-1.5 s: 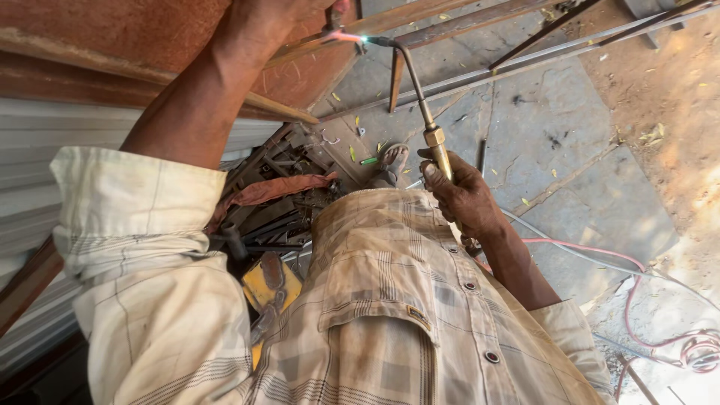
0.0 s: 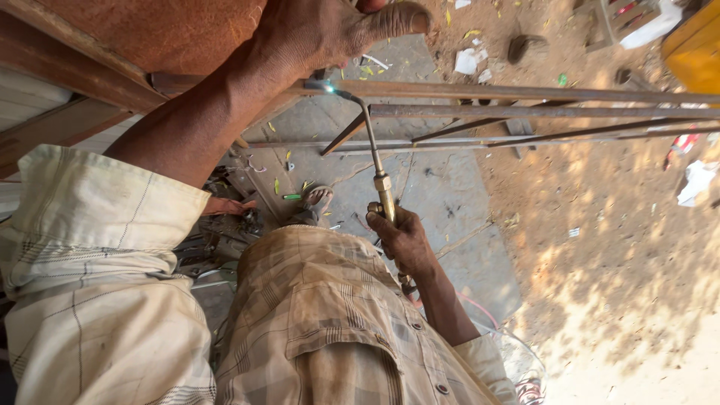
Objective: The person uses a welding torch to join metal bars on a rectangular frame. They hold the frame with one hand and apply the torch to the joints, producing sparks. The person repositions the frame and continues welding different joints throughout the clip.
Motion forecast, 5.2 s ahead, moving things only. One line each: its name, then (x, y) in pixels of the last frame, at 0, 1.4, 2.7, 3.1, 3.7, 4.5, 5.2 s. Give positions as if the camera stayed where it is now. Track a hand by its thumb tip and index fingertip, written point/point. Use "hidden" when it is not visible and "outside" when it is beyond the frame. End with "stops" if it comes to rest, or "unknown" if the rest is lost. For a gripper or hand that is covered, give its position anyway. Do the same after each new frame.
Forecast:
brass gas welding torch: (382, 183) (362, 174) (375, 176) (382, 173) (385, 173) (384, 167) (386, 164)
red-handled pliers: (362, 4) outside outside outside outside outside outside
left hand: (405, 33)/(363, 29) outside outside outside outside outside outside
right hand: (371, 213)/(367, 215) (351, 200)/(348, 207) (363, 201)/(362, 213) (370, 199)/(367, 210) (373, 198)/(369, 206) (372, 194)/(367, 203) (374, 190)/(368, 199)

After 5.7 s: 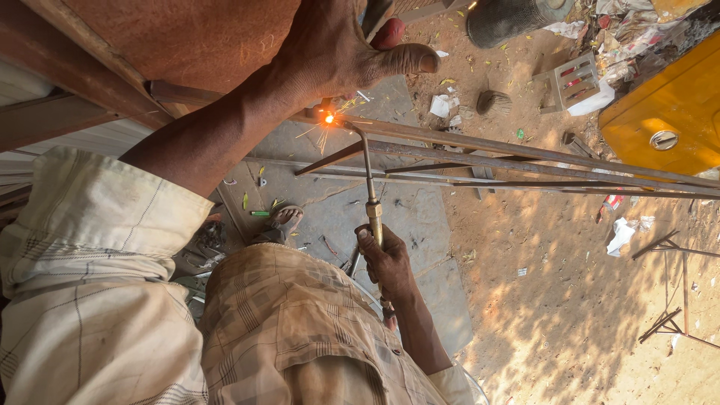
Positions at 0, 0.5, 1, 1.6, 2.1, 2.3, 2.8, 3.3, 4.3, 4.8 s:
brass gas welding torch: (374, 209) (378, 208) (383, 209) (376, 228) (349, 229) (347, 229) (352, 227) (359, 228) (351, 229) (351, 226)
red-handled pliers: (380, 30) (388, 26) (395, 24) (389, 27) (364, 30) (354, 31) (367, 23) (367, 17) (366, 14) (364, 7)
left hand: (425, 75)/(392, 20) (432, 70)/(400, 4) (442, 65)/(406, 22) (432, 69)/(401, 19) unknown
right hand: (362, 231)/(356, 238) (367, 230)/(360, 237) (371, 230)/(363, 235) (362, 252)/(367, 252) (339, 254)/(348, 253) (335, 254)/(347, 254) (342, 249)/(351, 245) (350, 248)/(359, 245) (344, 250)/(353, 246) (344, 248)/(354, 242)

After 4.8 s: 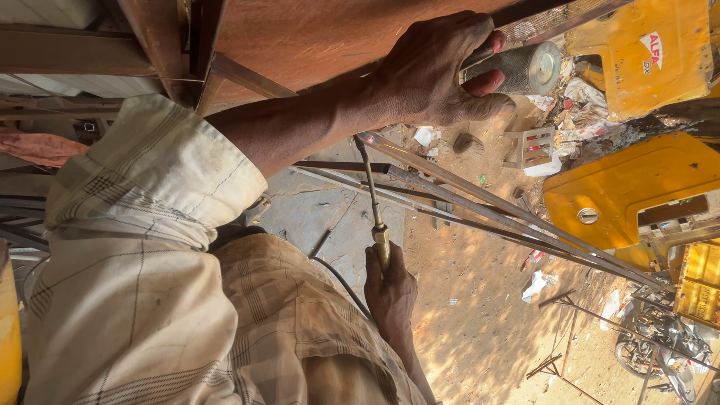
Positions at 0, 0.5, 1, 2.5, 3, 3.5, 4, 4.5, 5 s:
brass gas welding torch: (380, 233) (383, 234) (381, 233) (388, 228) (389, 229) (389, 229) (393, 227) (402, 230) (447, 312)
red-handled pliers: (478, 70) (478, 70) (476, 67) (486, 60) (487, 59) (487, 57) (496, 54) (508, 58) (458, 76)
left hand: (500, 98)/(490, 51) (502, 96)/(491, 51) (500, 94)/(488, 48) (509, 85)/(494, 38) (510, 88)/(500, 30) (510, 92)/(497, 36) (518, 86)/(510, 30) (527, 80)/(519, 37) (483, 66)/(474, 51)
right hand: (372, 251)/(378, 247) (373, 252)/(380, 248) (372, 251)/(379, 249) (379, 247)/(385, 243) (381, 247)/(388, 242) (382, 246)/(389, 243) (386, 244)/(392, 242) (397, 248)/(402, 245) (431, 313)/(432, 309)

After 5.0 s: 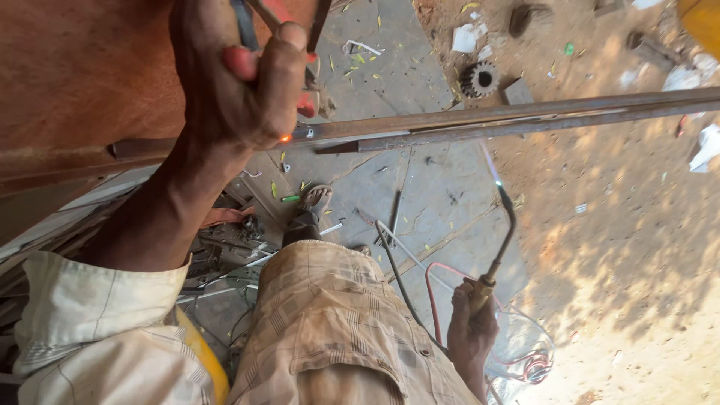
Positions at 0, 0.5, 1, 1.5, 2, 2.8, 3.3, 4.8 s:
brass gas welding torch: (485, 283) (635, 338) (568, 302) (580, 339) outside (615, 364) outside outside
red-handled pliers: (270, 65) (412, 242) (474, 297) (447, 298) (495, 346) (536, 364) (573, 380) (545, 366)
small dark metal bracket: hidden hidden hidden hidden hidden (477, 317) (460, 341) (446, 340)
left hand: (295, 29)/(268, 19) (440, 246)/(428, 236) (506, 296)/(479, 296) (436, 246)/(437, 258) (551, 304)/(527, 305) (476, 333)/(488, 311) (457, 344)/(478, 326) (447, 330)/(459, 331)
right hand: (463, 292)/(466, 284) (536, 351)/(519, 334) (537, 314)/(517, 313) (553, 341)/(536, 328) (582, 353)/(569, 331) (544, 369)/(540, 353) (602, 400)/(587, 381) (575, 391)/(565, 372)

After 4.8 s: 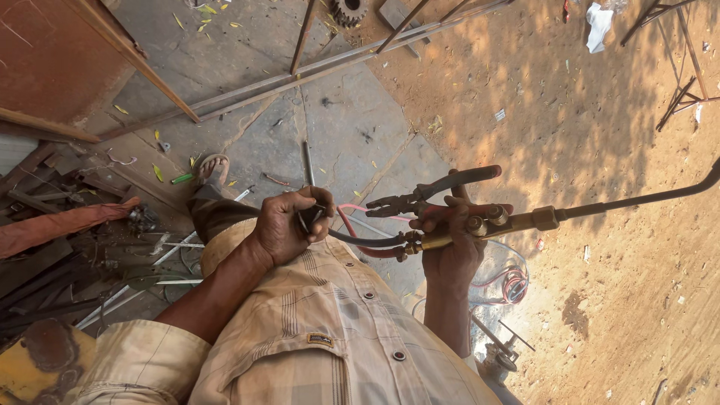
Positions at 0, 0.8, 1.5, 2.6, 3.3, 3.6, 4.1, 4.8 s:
brass gas welding torch: (544, 218) (548, 244) (538, 227) (403, 88) (173, 81) (176, 84) (166, 87) (347, 144)
red-handled pliers: (425, 198) (438, 210) (429, 207) (305, 118) outside outside outside outside
small dark metal bracket: (312, 216) (323, 203) (356, 211) hidden outside outside outside outside
left hand: (308, 204)/(324, 201) (323, 194)/(328, 189) (361, 213)/(362, 215) (338, 153)/(314, 101) outside outside outside outside
right hand: (464, 211)/(450, 196) (469, 225)/(459, 210) (461, 215)/(456, 199) (360, 154)/(370, 120) (183, 107)/(208, 102) (191, 113)/(214, 101) (184, 113)/(207, 99) (323, 159)/(319, 160)

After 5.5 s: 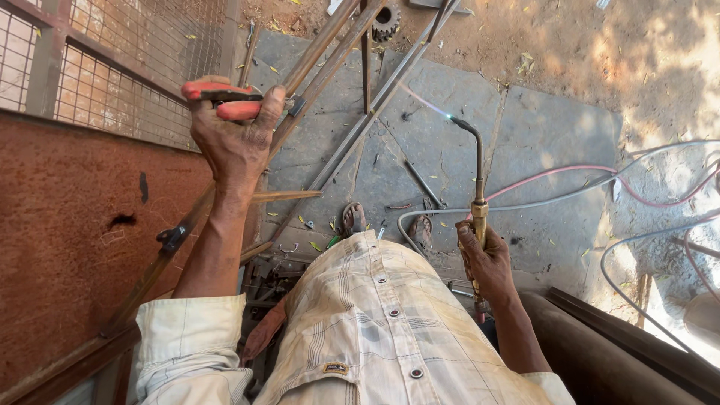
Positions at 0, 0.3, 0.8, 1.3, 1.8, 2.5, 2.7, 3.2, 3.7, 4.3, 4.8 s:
brass gas welding torch: (479, 209) (472, 206) (401, 155) (400, 143) (406, 140) (400, 138) stops
red-handled pliers: (236, 102) (226, 108) (230, 102) (230, 98) (235, 95) (233, 89) stops
small dark metal bracket: (296, 107) (294, 106) (293, 107) (290, 104) (288, 104) (285, 100) (285, 99) (288, 97) (287, 93) (294, 96) (295, 94)
left hand: (282, 93)/(230, 83) (271, 97)/(233, 92) (270, 96)/(228, 86) (270, 95)/(228, 86) (272, 89)/(226, 81) (272, 87)/(225, 77) (271, 86)/(224, 78) (272, 85)/(223, 75) (272, 83)/(224, 72) (275, 89)/(227, 80) (275, 89)/(231, 80)
right hand: (463, 231)/(456, 229) (455, 226)/(449, 226) (400, 181)/(411, 196) (403, 178)/(409, 182) (407, 169)/(411, 178) (400, 174)/(400, 169) (405, 167)/(404, 167) (402, 160)/(411, 173) stops

